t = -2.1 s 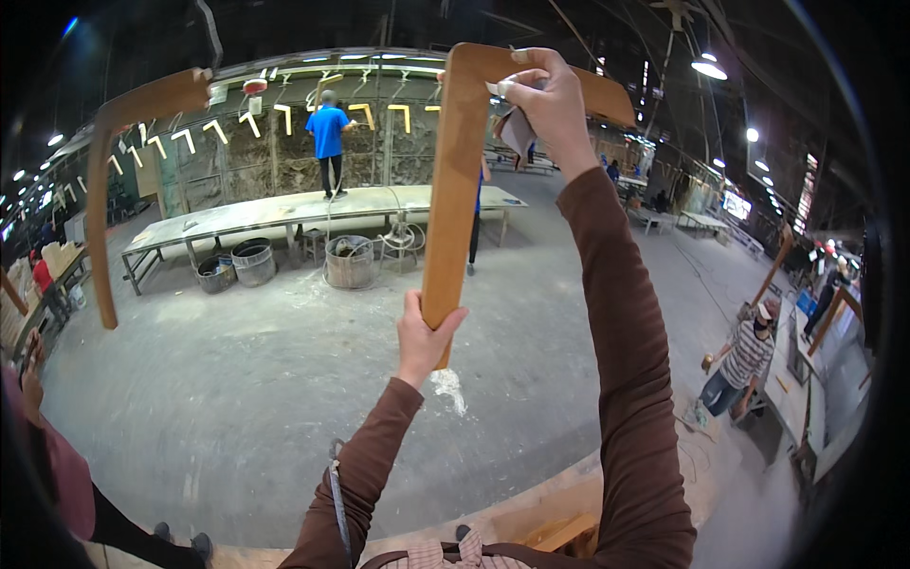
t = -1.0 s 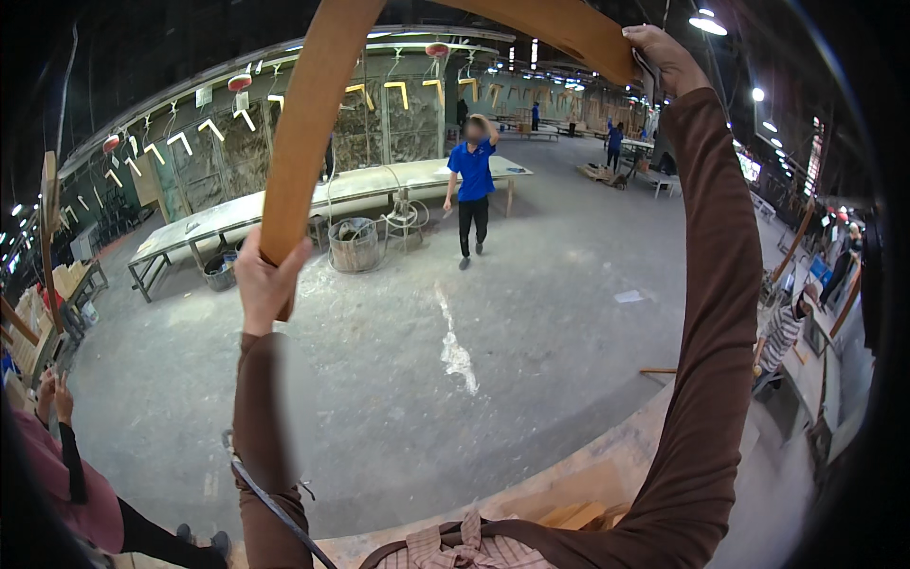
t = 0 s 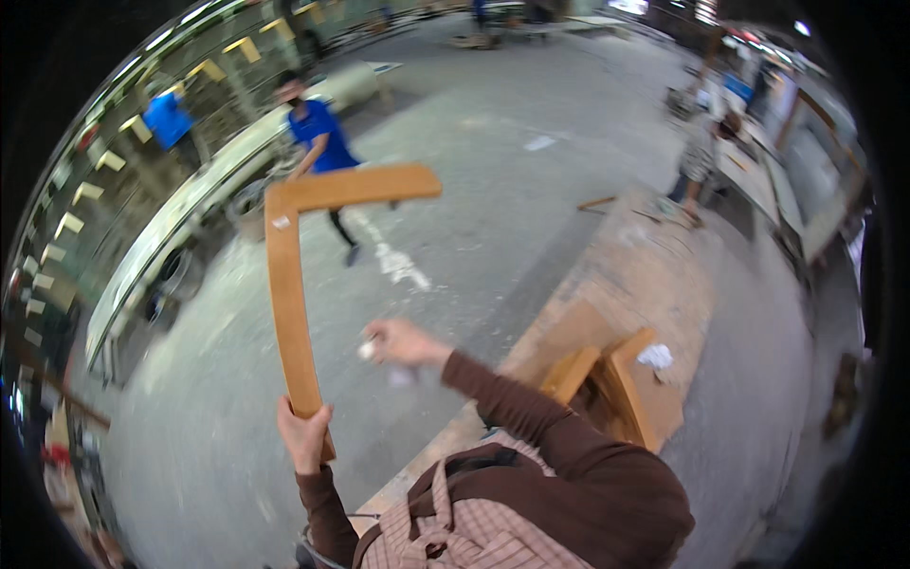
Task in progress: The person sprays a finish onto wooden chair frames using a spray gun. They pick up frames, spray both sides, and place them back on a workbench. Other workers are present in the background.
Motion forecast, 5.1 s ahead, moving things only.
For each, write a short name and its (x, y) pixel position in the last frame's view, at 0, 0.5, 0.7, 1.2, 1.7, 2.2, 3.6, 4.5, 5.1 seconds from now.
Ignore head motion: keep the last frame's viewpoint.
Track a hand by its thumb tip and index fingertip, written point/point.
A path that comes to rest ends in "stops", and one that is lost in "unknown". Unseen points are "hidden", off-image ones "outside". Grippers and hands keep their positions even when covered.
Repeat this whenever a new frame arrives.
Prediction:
L-shaped wooden chair frame: (283, 235) (569, 316) (608, 361) (624, 399) (593, 393) (593, 400) hidden hidden hidden
folded piece of sandpaper: (402, 374) (573, 419) (623, 427) hidden hidden hidden hidden hidden hidden
grey air hose with nozzle: (292, 524) (292, 524) (292, 524) (292, 524) (292, 524) (292, 524) (292, 524) outside (474, 526)
left hand: (325, 408)/(303, 404) (510, 413)/(502, 388) (498, 411)/(494, 393) (569, 384)/(562, 376) (559, 397)/(551, 389) (550, 392)/(544, 383) (412, 544)/(405, 539) (508, 491)/(505, 486) (517, 559)/(512, 562)
right hand: (364, 354)/(367, 338) (528, 370)/(530, 378) (603, 405)/(600, 410) (641, 482)/(650, 465) (618, 446)/(619, 434) (622, 446)/(621, 450) (493, 464)/(491, 455) (525, 538)/(524, 531) (515, 529)/(514, 527)

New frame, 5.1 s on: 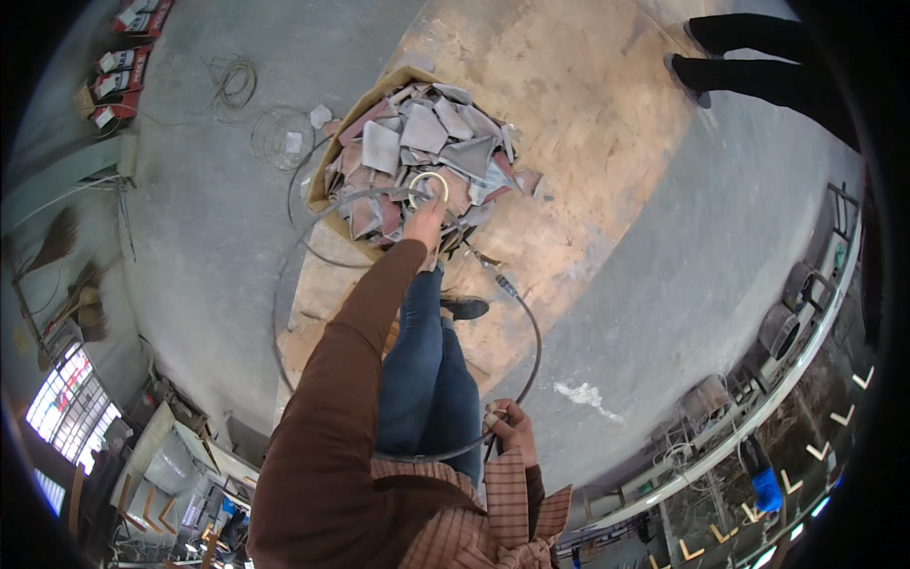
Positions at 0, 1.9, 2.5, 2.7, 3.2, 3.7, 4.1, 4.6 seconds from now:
roll of masking tape: (428, 191) (777, 476) (608, 494) (622, 564) outside outside outside outside
grey air hose with nozzle: (535, 363) (657, 489) (685, 456) (693, 416) stops
left hand: (438, 216)/(443, 209) (772, 452)/(766, 445) (617, 468)/(613, 455) (624, 536)/(619, 527) (595, 568)/outside (611, 553)/(612, 556) (613, 563)/(615, 567) (638, 546)/(638, 547)
right hand: (488, 416)/(489, 409) (600, 543)/(615, 520) (692, 530)/(702, 511) (659, 556)/(670, 544) outside (600, 568)/outside outside (624, 563)/(625, 566)

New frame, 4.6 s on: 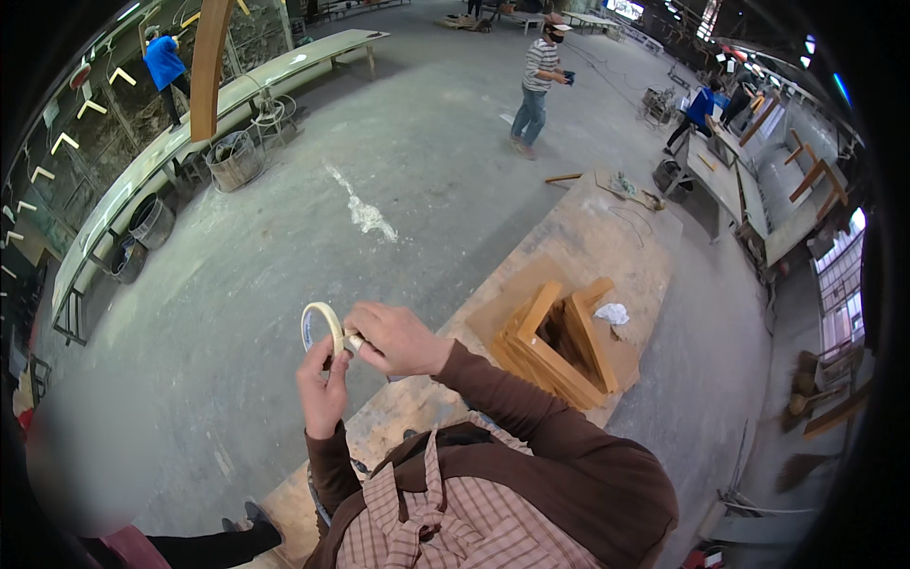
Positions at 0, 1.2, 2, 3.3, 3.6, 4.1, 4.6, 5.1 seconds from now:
roll of masking tape: (323, 333) (340, 335) (324, 327) (355, 321) (360, 322) (354, 323) (349, 336) (346, 325)
folded piece of sandpaper: hidden hidden (410, 375) (424, 355) (416, 362) (403, 371) (442, 362) (398, 374)
left hand: (347, 355)/(341, 336) (353, 351)/(352, 347) (346, 337)/(343, 328) (360, 338)/(363, 322) (380, 343)/(375, 322) (380, 346)/(375, 328) (369, 345)/(366, 343) (363, 342)/(359, 337)
right hand: (363, 343)/(357, 329) (363, 345)/(361, 336) (364, 342)/(354, 295) (390, 306)/(381, 294) (388, 322)/(375, 307) (387, 332)/(372, 312) (420, 314)/(416, 295) (374, 334)/(362, 307)

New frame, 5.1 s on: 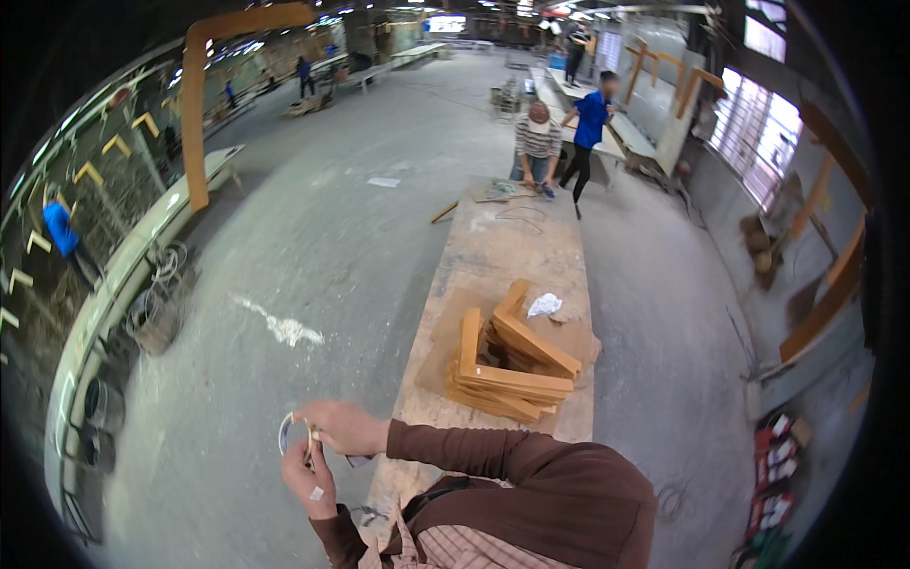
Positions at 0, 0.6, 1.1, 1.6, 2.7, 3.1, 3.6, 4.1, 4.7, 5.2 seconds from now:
roll of masking tape: (296, 437) (318, 420) (314, 424) (307, 431) (318, 452) (319, 452) (315, 458) (313, 459) (321, 442) (303, 440)
folded piece of sandpaper: (357, 458) (374, 452) (369, 458) (390, 434) (372, 467) (373, 461) (374, 464) (373, 472) (377, 443) (358, 456)
left hand: (317, 444)/(312, 442) (332, 428)/(329, 425) (332, 433)/(325, 427) (335, 435)/(327, 431) (352, 454)/(341, 445) (355, 452)/(347, 448) (349, 451)/(342, 447) (350, 459)/(344, 459) (339, 452)/(334, 442) (326, 449)/(318, 438)
right hand: (320, 434)/(300, 417) (338, 424)/(317, 408) (336, 426)/(323, 408) (349, 427)/(309, 395) (339, 473)/(301, 459) (343, 469)/(285, 450) (340, 480)/(287, 468) (331, 477)/(291, 464) (337, 427)/(313, 406) (330, 426)/(306, 416)

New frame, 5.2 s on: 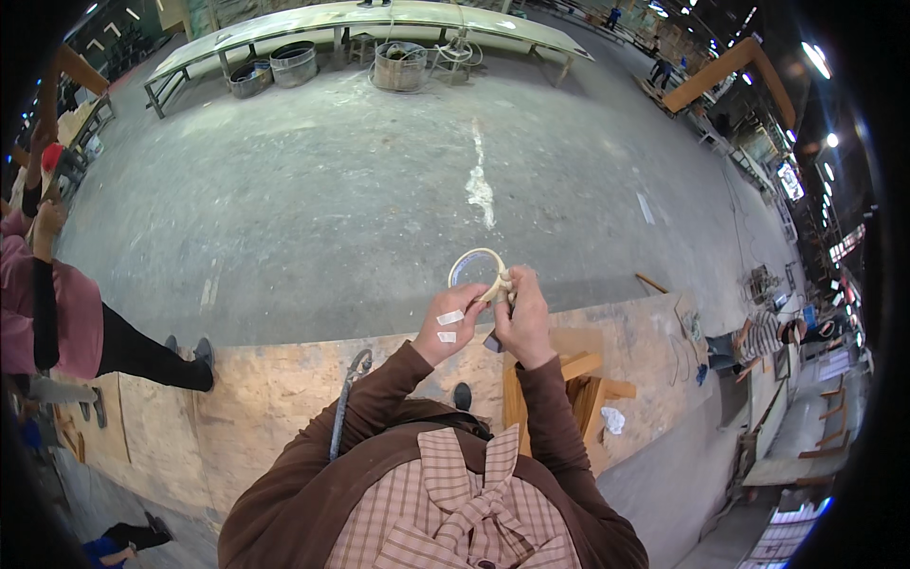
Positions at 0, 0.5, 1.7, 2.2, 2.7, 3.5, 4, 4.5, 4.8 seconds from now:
roll of masking tape: (478, 276) (459, 263) (418, 269) (401, 274) (386, 282) (378, 267) (375, 298) (392, 299) (403, 299)
folded piece of sandpaper: (493, 339) (482, 319) (475, 301) (462, 300) (448, 309) (468, 275) (447, 297) (444, 323) (461, 313)
left hand: (481, 303)/(488, 290) (477, 294)/(479, 281) (444, 275)/(437, 275) (428, 282)/(422, 281) (413, 287)/(409, 287) (401, 279)/(397, 275) (399, 317)/(398, 317) (417, 328)/(420, 301) (432, 330)/(436, 315)
right hand: (508, 297)/(511, 271) (497, 278)/(502, 247) (467, 271)/(459, 246) (444, 266)/(434, 246) (425, 277)/(416, 256) (448, 251)/(443, 207) (404, 285)/(361, 253) (404, 317)/(365, 301) (423, 306)/(389, 285)

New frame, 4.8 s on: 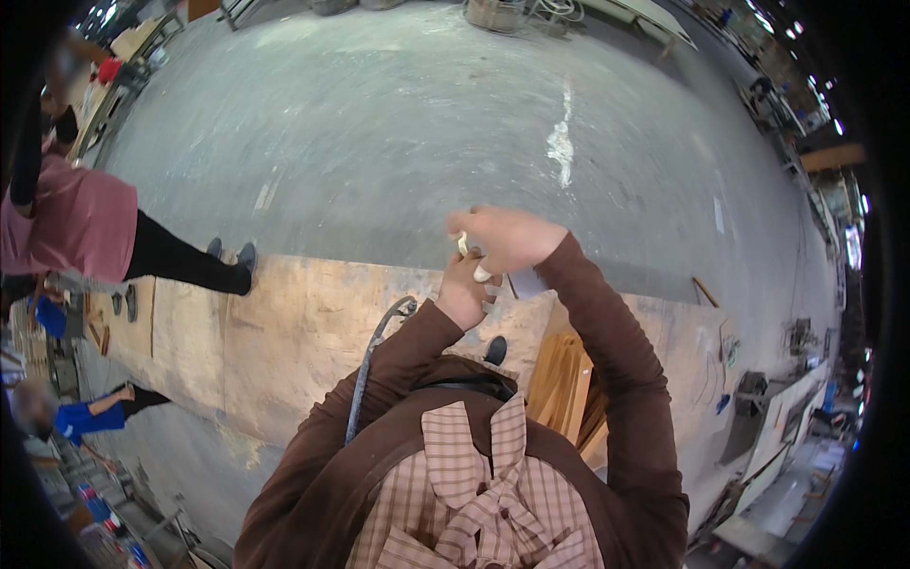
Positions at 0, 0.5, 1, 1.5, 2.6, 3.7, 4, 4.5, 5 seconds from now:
roll of masking tape: (468, 249) (513, 258) hidden hidden (669, 345) (658, 368) (662, 365) (660, 363) (668, 360)
folded piece of sandpaper: (528, 282) (572, 312) hidden hidden hidden (634, 412) (645, 412) (630, 419) (637, 390)
left hand: (490, 289)/(498, 274) (515, 307)/(520, 301) (526, 322)/(543, 308) (563, 336)/(576, 329) (648, 354)/(654, 351) (652, 373)/(652, 366) (653, 375)/(657, 368) (647, 364)/(647, 358) (657, 367)/(657, 364)
right hand: (490, 265)/(458, 233) (539, 278)/(511, 248) (535, 302)/(526, 275) (583, 310)/(593, 285) (669, 371)/(690, 362) (664, 391)/(674, 390) (668, 394)/(685, 392) (660, 382)/(682, 372) (665, 376)/(678, 372)

